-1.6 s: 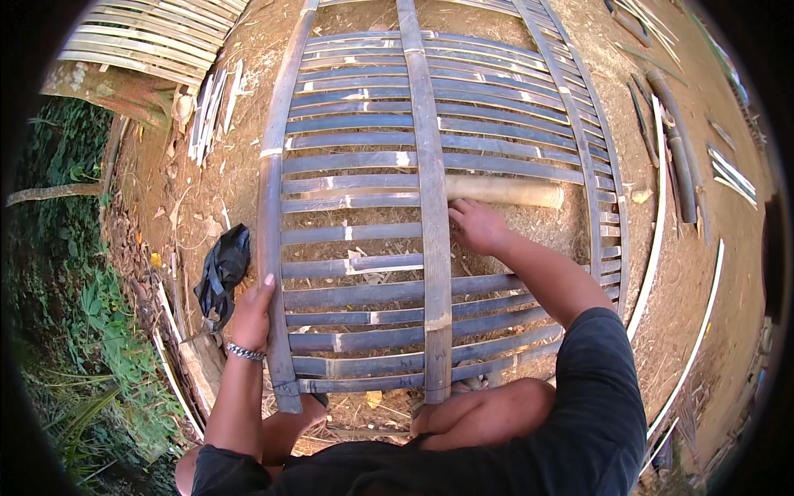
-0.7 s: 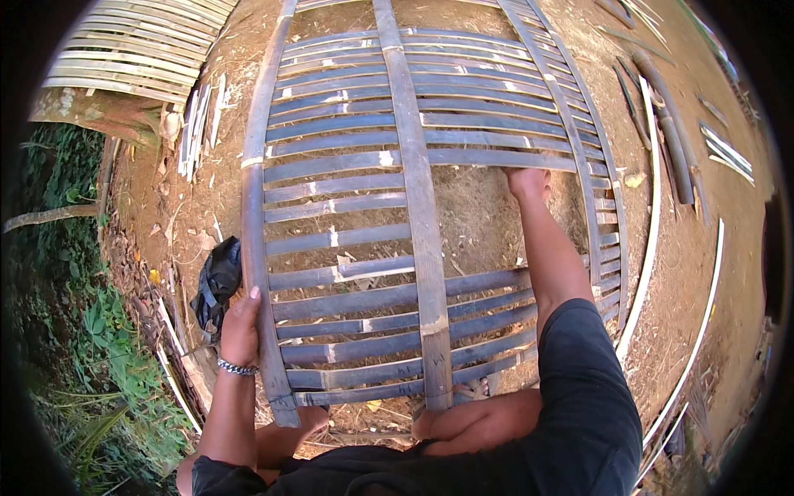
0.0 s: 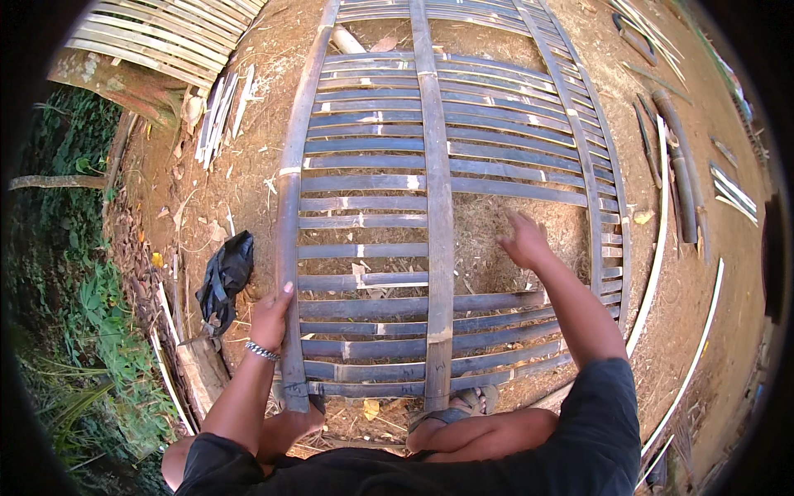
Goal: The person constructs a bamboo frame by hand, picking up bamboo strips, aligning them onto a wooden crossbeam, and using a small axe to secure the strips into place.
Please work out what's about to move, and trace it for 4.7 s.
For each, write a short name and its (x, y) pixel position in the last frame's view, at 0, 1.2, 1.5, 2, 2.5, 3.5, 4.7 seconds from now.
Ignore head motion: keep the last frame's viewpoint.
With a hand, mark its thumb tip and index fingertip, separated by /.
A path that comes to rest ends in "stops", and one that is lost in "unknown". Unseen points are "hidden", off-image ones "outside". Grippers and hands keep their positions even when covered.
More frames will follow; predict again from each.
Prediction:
small wooden-handled axe: (551, 398) (551, 398) (551, 398) (551, 398) (585, 404) (607, 474) outside
left hand: (288, 286)/(295, 304) (347, 482)/outside (328, 469)/outside (336, 459)/outside (228, 374)/(226, 337) outside unknown
right hand: (498, 239)/(507, 210) (456, 446)/(464, 427) (451, 492)/(453, 463) (457, 489)/(450, 461) (565, 424)/(560, 432) outside outside

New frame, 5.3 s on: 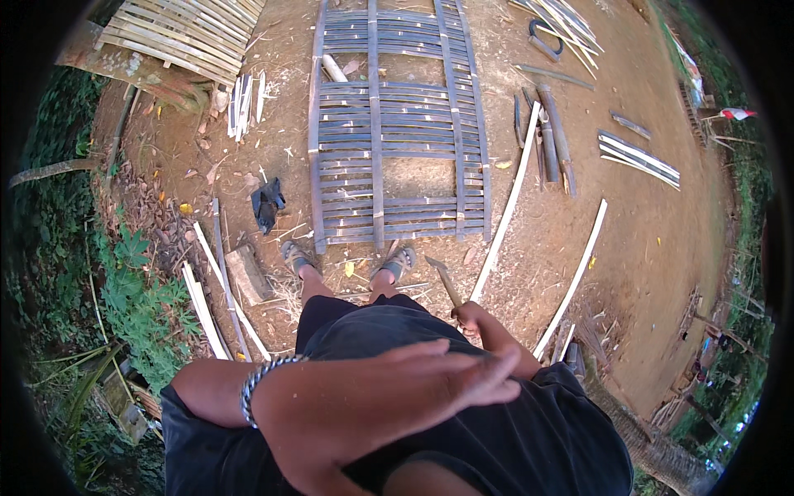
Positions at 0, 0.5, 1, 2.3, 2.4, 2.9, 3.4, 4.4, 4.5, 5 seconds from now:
small wooden-handled axe: (448, 284) (461, 296) (460, 280) (470, 271) (467, 259) (442, 183) (403, 89) (421, 65) (423, 64) (427, 78)
left hand: outside/(522, 363) (306, 327)/(295, 322) (306, 333)/(303, 340) (260, 283)/(265, 285) (270, 265)/(276, 267) (258, 183)/(259, 190) (190, 125)/(193, 130) (255, 169)/(255, 170) (259, 171)/(259, 174) (271, 144)/(269, 151)
right hand: (450, 314)/(452, 319) (464, 324)/(467, 329) (467, 310)/(470, 315) (475, 306)/(476, 309) (480, 310)/(481, 313) (471, 285)/(476, 292) (408, 130)/(415, 135) (435, 93)/(441, 98) (438, 92)/(443, 95) (422, 95)/(421, 99)

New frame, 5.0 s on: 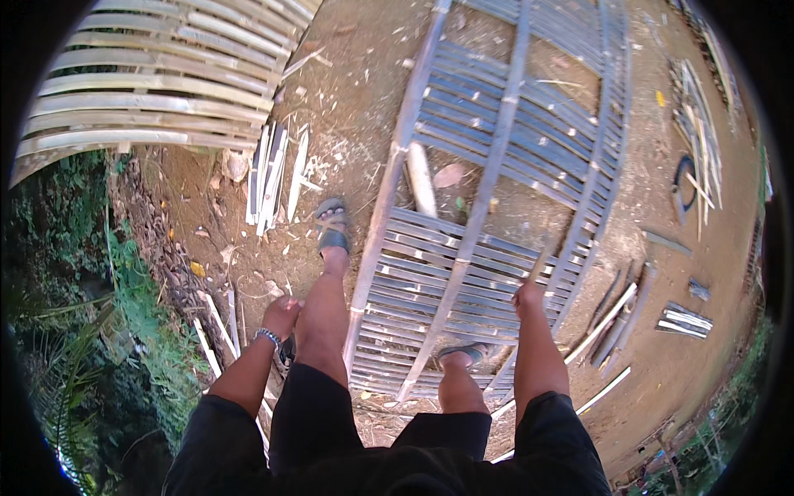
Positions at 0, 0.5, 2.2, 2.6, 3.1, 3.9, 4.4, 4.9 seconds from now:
small wooden-handled axe: (540, 263) (542, 230) (522, 212) stops
bunch of short bamboo strips: (273, 174) (273, 174) (277, 166) (276, 184) (285, 197) (321, 190) (333, 186) (361, 193)
left hand: (297, 306)/(294, 307) (304, 310)/(301, 314) (281, 197)/(265, 188) (279, 210)/(273, 205) (292, 217)/(293, 213) (323, 199)/(332, 200) (325, 209)/(327, 220) (282, 205)/(278, 202)
right hand: (519, 280)/(515, 279) (532, 218)/(530, 221) (431, 195)/(443, 182) (434, 197)/(446, 185) (429, 197)/(440, 185) (331, 187)/(332, 186) (336, 197)/(341, 191) (363, 207)/(368, 199)

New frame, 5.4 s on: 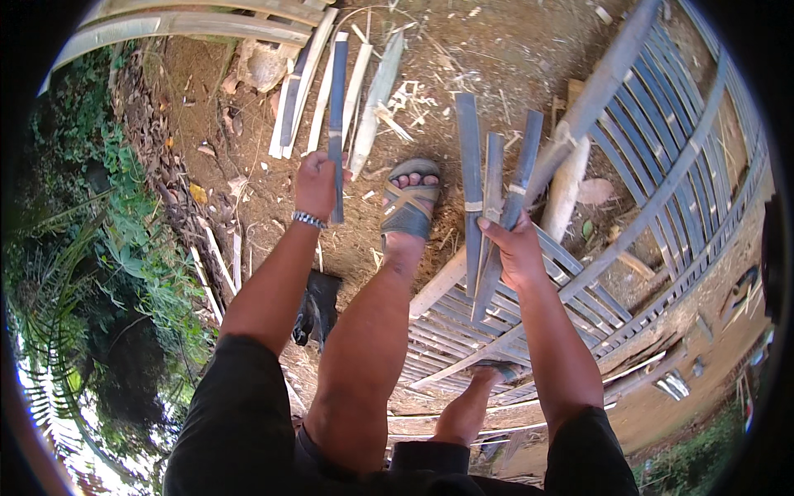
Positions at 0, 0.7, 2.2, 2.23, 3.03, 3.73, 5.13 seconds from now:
slatted bamboo frame: (614, 229) (614, 229) (614, 229) (614, 229) (614, 229) (614, 229) (598, 285)
thick pale bamboo log: (563, 196) (563, 196) (563, 196) (563, 196) (563, 196) (563, 196) (585, 250)
bunch of short bamboo strips: (494, 201) (541, 295) (466, 347) (466, 348) (460, 361) (434, 251) (426, 248)
single dark bamboo strip: (337, 126) (546, 306) hidden hidden hidden hidden hidden
left hand: (331, 159)/(335, 156) (518, 331)/(528, 306) (473, 396)/(464, 388) (474, 398)/(464, 389) (482, 352)/(479, 344) (472, 239)/(462, 230) (460, 245)/(459, 245)
right hand: (480, 221)/(488, 202) (542, 323)/(554, 301) (473, 383)/(489, 360) (474, 384)/(489, 360) (458, 405)/(466, 376) (529, 295)/(544, 282) (570, 231)/(570, 209)

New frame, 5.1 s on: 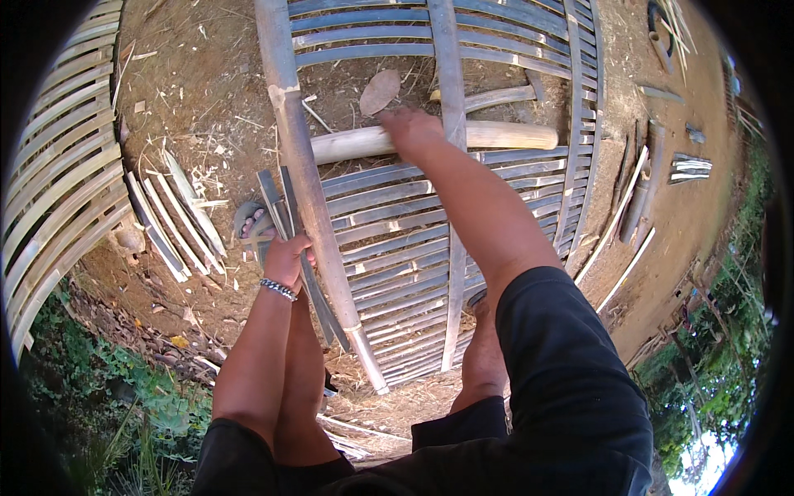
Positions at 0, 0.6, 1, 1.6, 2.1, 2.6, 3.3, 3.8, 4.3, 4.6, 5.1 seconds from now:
bunch of short bamboo strips: (304, 258) (304, 251) (306, 251) (332, 267) (210, 172) (213, 100) (195, 134) stops
single dark bamboo strip: hidden hidden hidden (329, 229) (344, 172) (309, 177) (261, 165) (242, 163) (261, 156) (355, 151) (358, 151)
left hand: (307, 238)/(308, 238) (310, 224)/(312, 231) (309, 226)/(304, 223) (319, 238)/(323, 233) (178, 144)/(186, 146) (210, 121)/(188, 117) (191, 215)/(199, 209) (179, 226)/(185, 221) (211, 220)/(219, 217) (271, 176)/(283, 174) (276, 173)/(287, 172)
right hand: (401, 138)/(386, 122) (389, 144)/(382, 120) (396, 232)/(404, 209) (358, 278)/(359, 265) (374, 216)/(374, 205) (350, 206)/(343, 182) (446, 158)/(474, 147) (437, 159)/(462, 155) (446, 165)/(468, 160) stops

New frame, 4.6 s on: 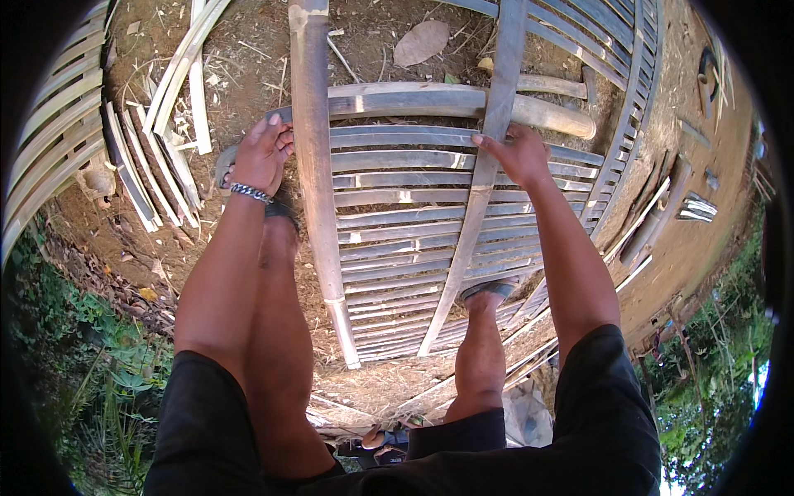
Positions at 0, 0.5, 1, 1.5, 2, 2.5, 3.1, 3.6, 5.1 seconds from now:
slatted bamboo frame: (486, 143) (488, 144) (487, 145) (485, 148) (484, 147) (485, 147) (485, 148) (485, 147) (481, 117)
single dark bamboo strip: (378, 105) (381, 106) (393, 112) (395, 114) (398, 111) (403, 107) (401, 104) (402, 104) (417, 106)
left hand: (272, 118)/(287, 117) (278, 115)/(292, 116) (291, 112)/(287, 123) (290, 114)/(299, 123) (302, 117)/(290, 116) (307, 112)/(307, 122) (302, 111)/(295, 110) (300, 112)/(292, 110) (316, 119)/(313, 109)
right hand: (477, 143)/(501, 139) (475, 144)/(502, 140) (471, 143)/(500, 138) (471, 142)/(500, 135) (470, 140)/(499, 131) (470, 139)/(499, 128) (471, 131)/(499, 122) (474, 127)/(502, 123) (354, 121)/(350, 98)

